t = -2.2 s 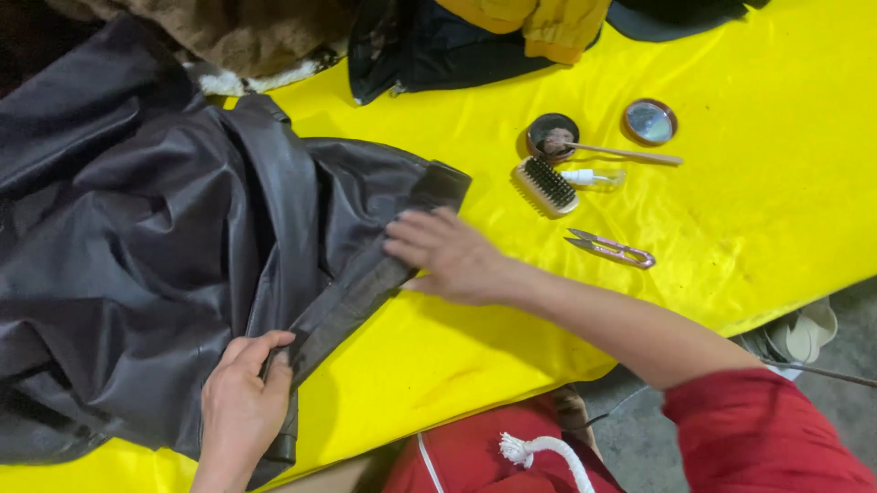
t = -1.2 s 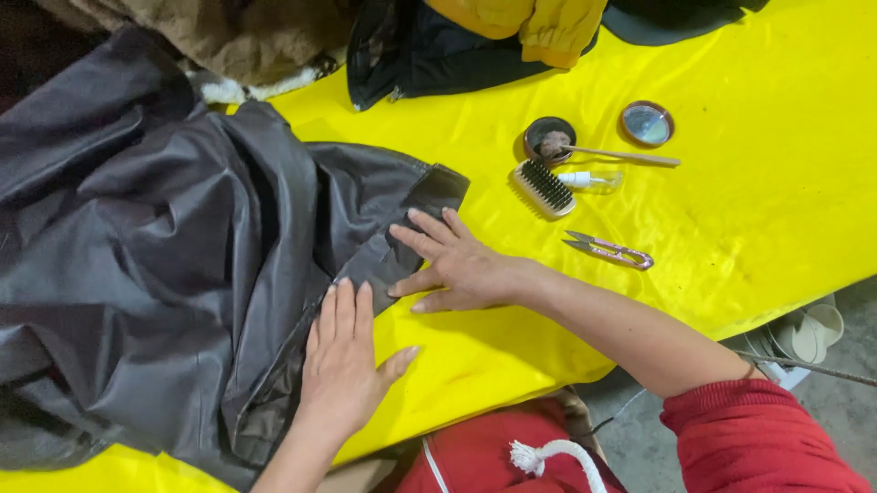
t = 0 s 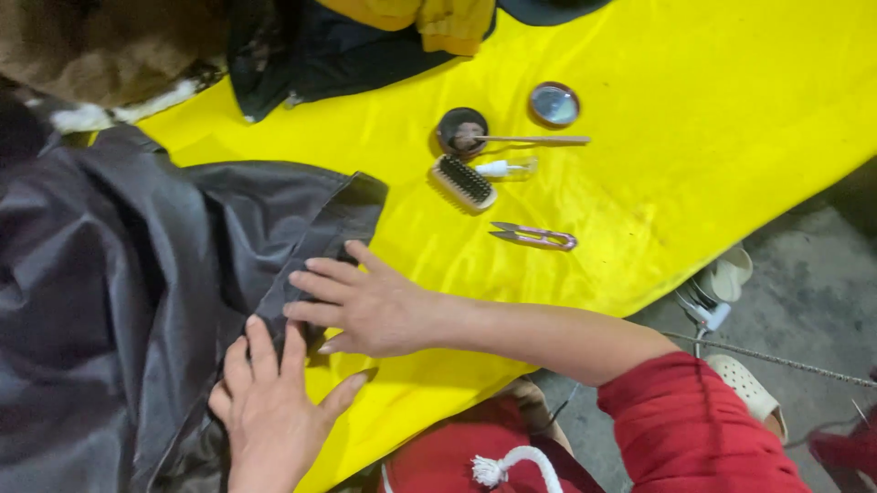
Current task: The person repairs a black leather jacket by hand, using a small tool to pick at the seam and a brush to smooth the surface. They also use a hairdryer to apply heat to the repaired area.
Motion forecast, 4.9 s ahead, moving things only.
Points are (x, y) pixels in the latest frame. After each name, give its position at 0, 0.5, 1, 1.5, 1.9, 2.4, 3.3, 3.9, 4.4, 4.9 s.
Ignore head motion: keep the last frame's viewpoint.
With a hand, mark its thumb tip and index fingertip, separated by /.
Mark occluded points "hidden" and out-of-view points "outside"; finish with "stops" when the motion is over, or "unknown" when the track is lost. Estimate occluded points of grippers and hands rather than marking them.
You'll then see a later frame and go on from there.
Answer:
black leather jacket: (116, 301) (108, 301) (101, 306) (89, 306) (97, 305) (94, 307) (79, 317) (89, 305) (81, 305) (98, 301)
wooden brush with black bristles: (463, 183) (453, 175) (433, 221) (314, 268) (331, 204) (353, 160) (289, 259) (372, 126) (296, 201) (315, 219)
left hand: (360, 380)/(292, 322) (372, 380)/(317, 318) (401, 365)/(326, 312) (401, 359)/(330, 293) (399, 358)/(331, 293) (400, 357)/(333, 290) (363, 384)/(304, 326) (363, 386)/(304, 329) (368, 382)/(314, 328) (367, 386)/(311, 333)
right hand: (330, 341)/(298, 302) (436, 171)/(471, 179) (459, 230)/(446, 208) (315, 267)/(292, 274) (331, 206)/(342, 229) (362, 191)/(338, 164) (282, 260)/(318, 268) (355, 142)/(373, 154) (312, 230)/(326, 215) (328, 213)/(331, 231)

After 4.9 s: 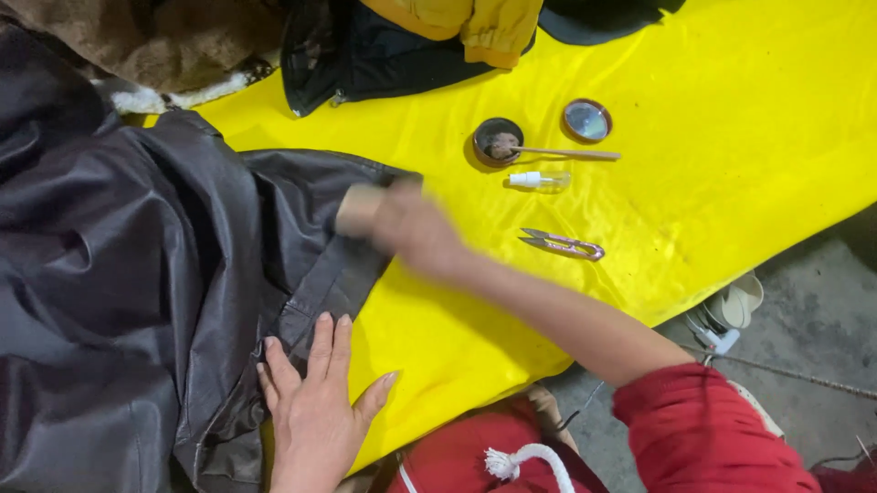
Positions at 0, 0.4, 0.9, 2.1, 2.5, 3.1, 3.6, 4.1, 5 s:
black leather jacket: (151, 274) (178, 268) (182, 258) (230, 226) (206, 233) (205, 233) (202, 224) (211, 217) (214, 217)
wooden brush with black bristles: (362, 212) (434, 140) (496, 182) (518, 186) stops
metal thread snips: (563, 245) (563, 245) (563, 245) (563, 245) (556, 250) (544, 257) (422, 248) (444, 215) (460, 210)
left hand: (391, 379)/(341, 323) (381, 381)/(331, 317) (337, 297)/(295, 284) (380, 260)/(382, 259) (379, 276)/(371, 257) (352, 248)/(369, 263) (359, 260)/(366, 278) (357, 258)/(371, 250) (362, 266)/(367, 252)
right hand: (371, 208)/(372, 225) (421, 152)/(431, 144) (489, 187)/(484, 161) (384, 201)/(392, 210) (513, 221)/(521, 202) (533, 266)/(533, 262) (397, 271)/(393, 234) (423, 239)/(397, 212) (413, 240)/(402, 206)

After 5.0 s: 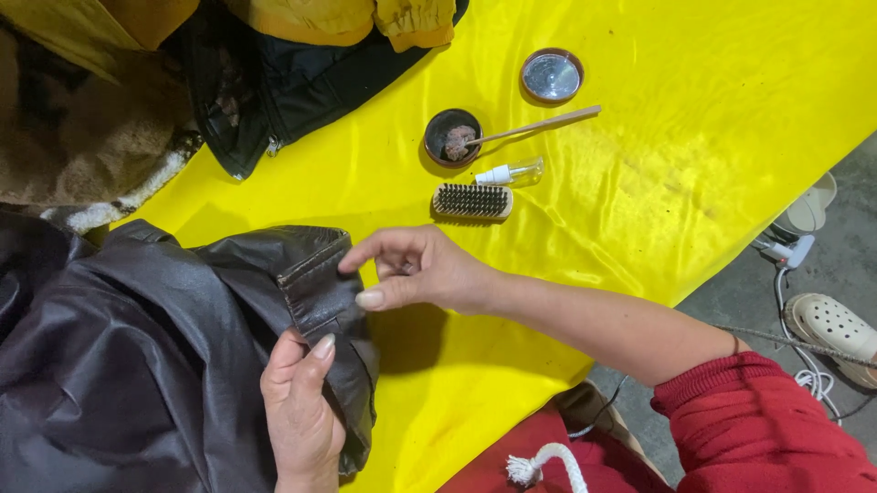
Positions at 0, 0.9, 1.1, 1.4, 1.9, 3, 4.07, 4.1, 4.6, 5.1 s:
metal thread snips: (400, 267) (372, 316) (387, 279) (358, 340) (351, 342) (342, 302) (402, 178) (416, 159) (366, 254) (351, 316)
left hand: (328, 341)/(333, 321) (332, 348)/(323, 325) (331, 343)/(322, 332) (338, 343)/(329, 329) (348, 343)/(334, 340) (326, 336)/(320, 309) (335, 347)/(330, 315) (333, 347)/(327, 311) (348, 354)/(321, 316) (277, 337)/(291, 314)
right hand: (362, 311)/(343, 274) (346, 326)/(332, 308) (347, 292)/(353, 293) (359, 311)/(346, 315) (351, 322)/(338, 325) (350, 313)/(331, 291) (371, 204)/(375, 202) (381, 187)/(386, 187) (337, 286)/(329, 270) (324, 328)/(342, 297)

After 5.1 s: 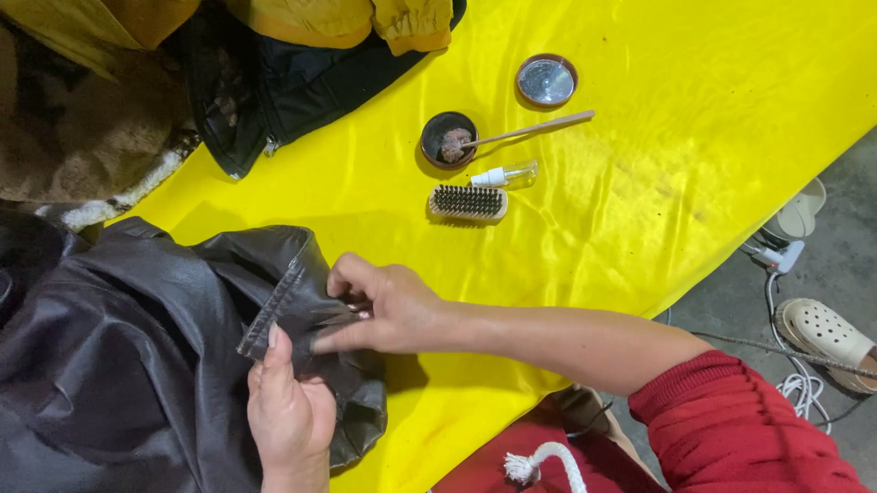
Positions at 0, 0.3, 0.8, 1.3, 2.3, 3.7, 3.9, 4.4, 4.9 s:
black leather jacket: (151, 356) (151, 358) (146, 358) (143, 359) (145, 359) (133, 368) stops
metal thread snips: (348, 315) (364, 284) (351, 311) (366, 325) (365, 287) (347, 319) (371, 279) (361, 286) (351, 293)
left hand: (274, 335)/(288, 313) (271, 332)/(293, 307) (296, 330)/(291, 311) (300, 332)/(293, 316) (305, 340)/(288, 317) (284, 332)/(330, 290) (276, 331)/(322, 283) (278, 330)/(328, 284) (273, 335)/(319, 284)
right hand: (321, 327)/(339, 296) (327, 303)/(346, 283) (337, 327)/(356, 324) (340, 344)/(363, 337) (342, 311)/(337, 307) (316, 339)/(358, 307) (337, 311)/(360, 287) (318, 317)/(365, 301) (328, 307)/(358, 294)

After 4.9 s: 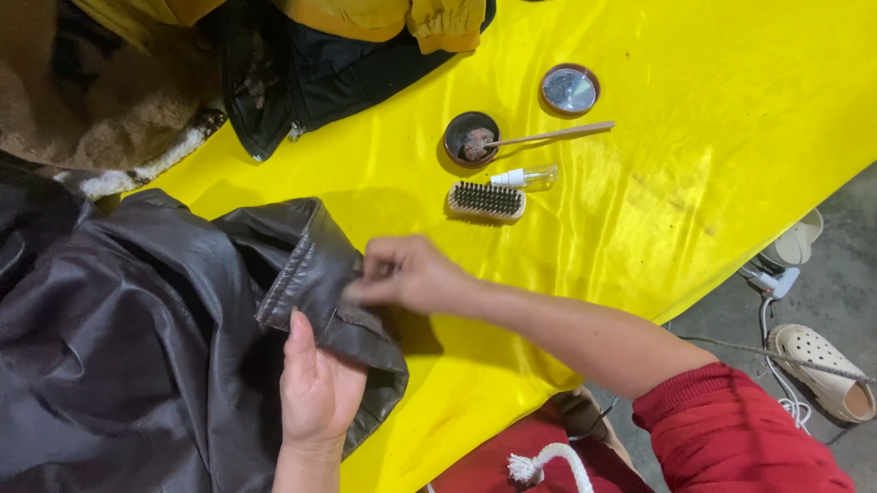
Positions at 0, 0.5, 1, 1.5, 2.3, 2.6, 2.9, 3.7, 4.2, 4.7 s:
black leather jacket: (159, 336) (157, 335) (156, 335) (157, 334) (162, 330) (155, 333) (158, 331) (144, 341) (153, 346) (140, 355)
metal thread snips: (372, 279) (362, 286) (361, 286) (391, 264) (381, 274) (345, 261) (353, 258) (369, 248) (346, 265) (380, 236)
left hand: (294, 315)/(339, 270) (283, 316)/(303, 302) (291, 319)/(318, 289) (291, 319)/(325, 283) (290, 322)/(268, 300) (290, 326)/(281, 293) (285, 325)/(279, 294) (259, 318)/(294, 272) (337, 309)/(341, 309) (325, 305)/(339, 275)
right hand: (348, 292)/(378, 282) (364, 301)/(341, 276) (362, 302)/(344, 275) (347, 291)/(359, 251) (346, 297)/(345, 288) (308, 285)/(343, 276) (312, 279)/(335, 255) (325, 269)/(334, 238) (317, 286)/(307, 247) (336, 246)/(347, 212)

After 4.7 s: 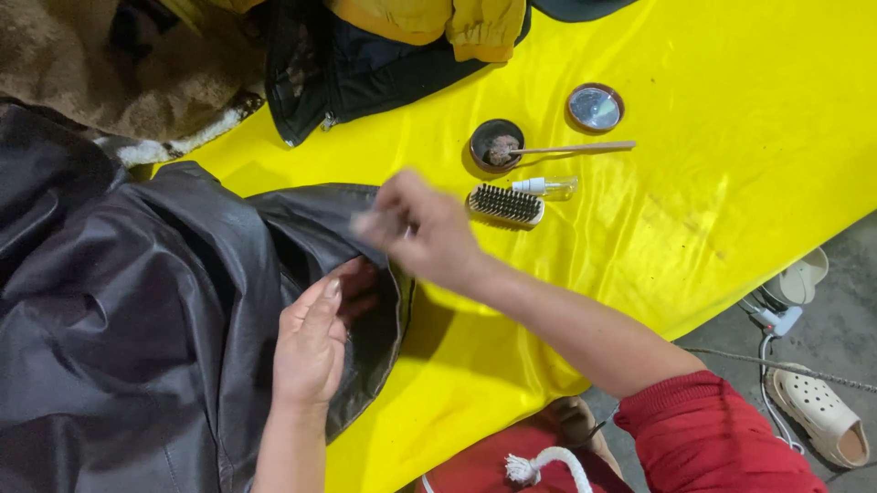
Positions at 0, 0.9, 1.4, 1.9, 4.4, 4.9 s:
black leather jacket: (164, 315) (163, 313) (160, 313) (159, 312) (131, 334) (139, 340)
metal thread snips: (401, 226) (385, 236) (389, 254) (385, 272) (426, 238) (412, 201)
left hand: (343, 287)/(357, 260) (331, 286)/(327, 279) (311, 289)/(313, 282) (308, 282)/(318, 271) unknown
right hand: (359, 231)/(373, 199) (364, 272)/(358, 238) (359, 286)/(343, 222) (363, 294)/(328, 241) (394, 230)/(374, 214) (409, 221)/(390, 180)

